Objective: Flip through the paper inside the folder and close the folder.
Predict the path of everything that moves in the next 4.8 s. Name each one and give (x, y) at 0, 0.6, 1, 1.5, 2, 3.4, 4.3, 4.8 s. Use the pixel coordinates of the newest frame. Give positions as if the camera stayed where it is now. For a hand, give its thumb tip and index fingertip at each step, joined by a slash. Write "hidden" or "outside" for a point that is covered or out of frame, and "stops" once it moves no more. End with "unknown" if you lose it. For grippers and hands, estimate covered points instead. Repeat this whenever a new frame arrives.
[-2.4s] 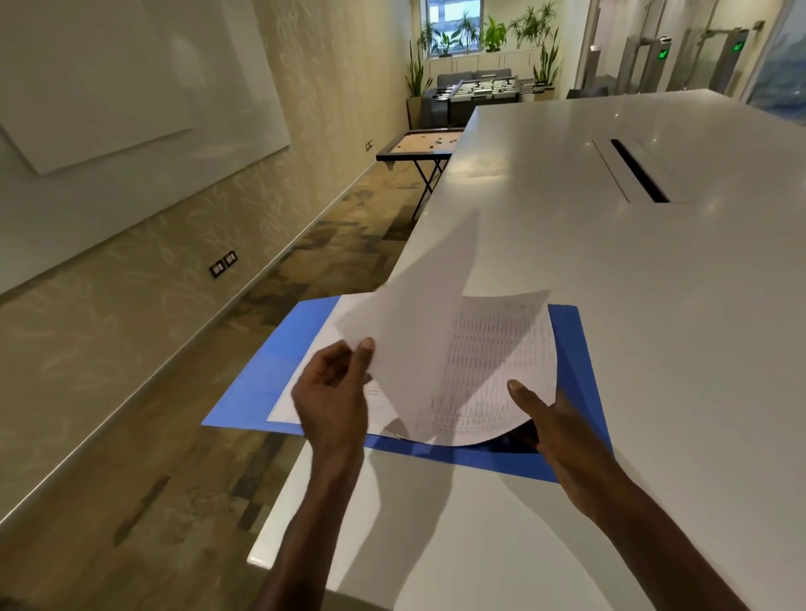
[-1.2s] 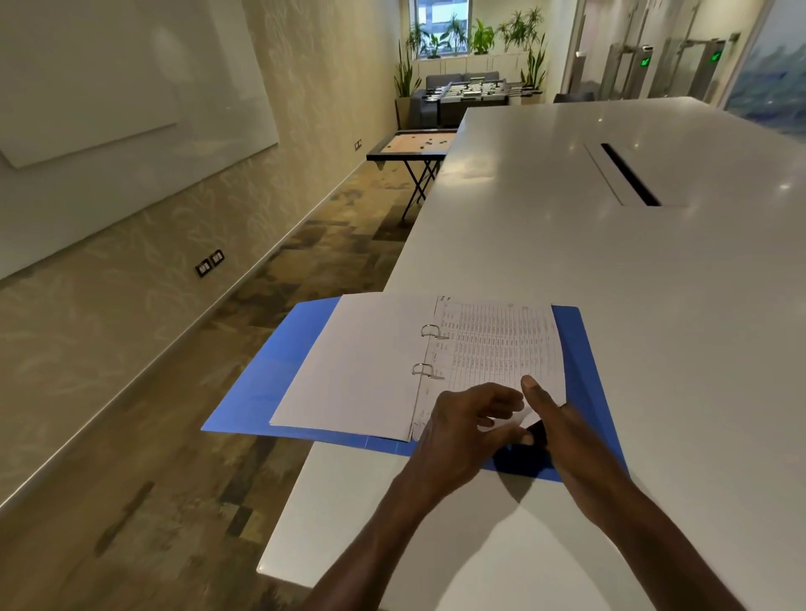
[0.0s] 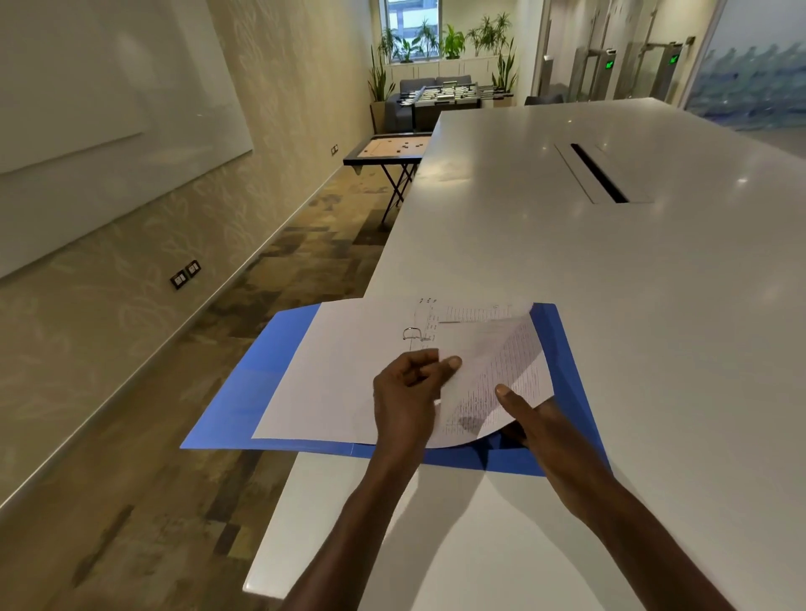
left hand: (453, 358)/(444, 356) (290, 354)/(289, 361) (279, 405)/(267, 414) (317, 397)/(272, 389) (507, 402)/(509, 377) (283, 365)/(277, 365) (312, 392)/(243, 390) (513, 428)/(499, 378)
right hand: (497, 390)/(501, 370) (487, 407)/(501, 372) (487, 409)/(504, 374) (487, 404)/(502, 370) (513, 379)/(506, 370) (490, 413)/(501, 384) (490, 405)/(505, 374) (508, 386)/(512, 364)

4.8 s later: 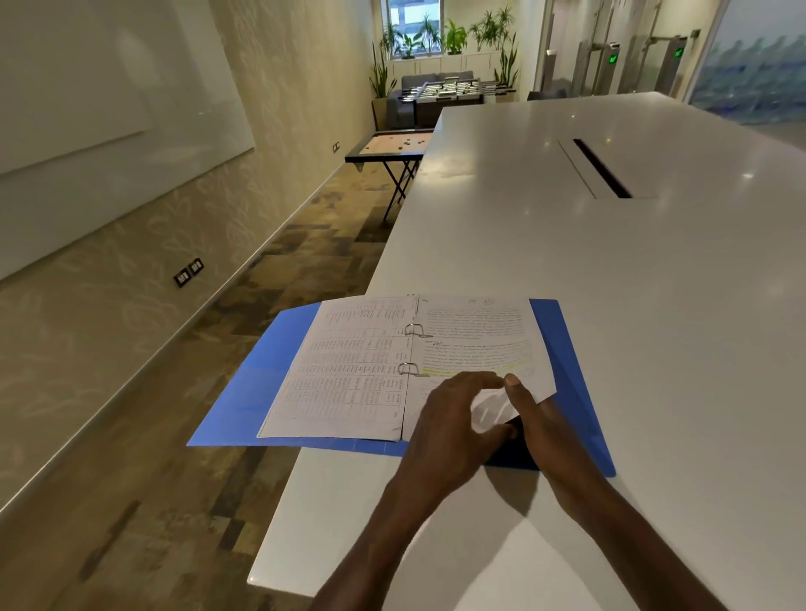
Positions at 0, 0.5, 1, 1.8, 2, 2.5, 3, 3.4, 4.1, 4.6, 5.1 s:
stack of printed white pages: (411, 367) (406, 364) (379, 334) (356, 367) (356, 367) (356, 367) (352, 367) (347, 361) (470, 279) (481, 366) (477, 373)
left hand: (515, 423)/(501, 374) (486, 372)/(485, 372) (329, 351)/(323, 352) (305, 388)/(235, 392) (347, 379)/(254, 380) (364, 394)/(268, 383) (310, 397)/(273, 408) (279, 362)/(277, 366) (478, 301)/(488, 299) (546, 351)/(522, 355) (495, 407)/(461, 370)
right hand: (510, 381)/(514, 360) (537, 371)/(507, 376) (525, 380)/(498, 389) (516, 386)/(514, 375) (516, 382)/(514, 373) (509, 388)/(518, 374) (510, 393)/(518, 374) (505, 393)/(517, 377) (531, 379)/(511, 388) (563, 371)/(537, 369) (535, 416)/(555, 423)

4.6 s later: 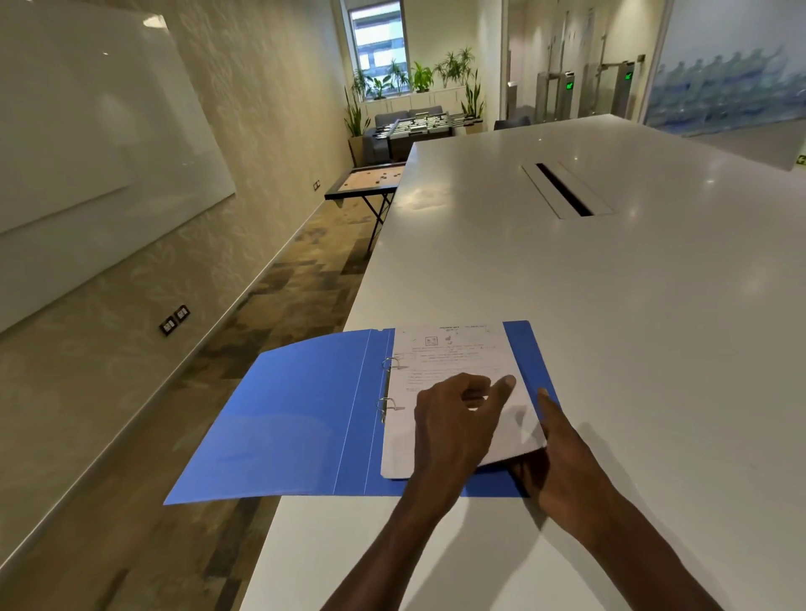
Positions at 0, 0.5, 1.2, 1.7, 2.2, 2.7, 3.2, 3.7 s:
blue ring binder folder: (375, 411) (375, 411) (375, 411) (372, 416) (359, 412) (367, 393) (443, 379) (457, 399)
left hand: (509, 376)/(490, 381) (473, 434)/(438, 400) (295, 407)/(279, 403) (245, 441)/(190, 495) (201, 414)/(170, 453) (301, 370)/(269, 353) (481, 447)/(430, 388) (496, 472)/(459, 439)
right hand: (531, 393)/(509, 392) (510, 441)/(530, 446) (514, 450)/(531, 425) (514, 451)/(532, 426) (514, 455)/(534, 423) (515, 458)/(533, 430) (529, 449)/(533, 440) (543, 442)/(543, 422)

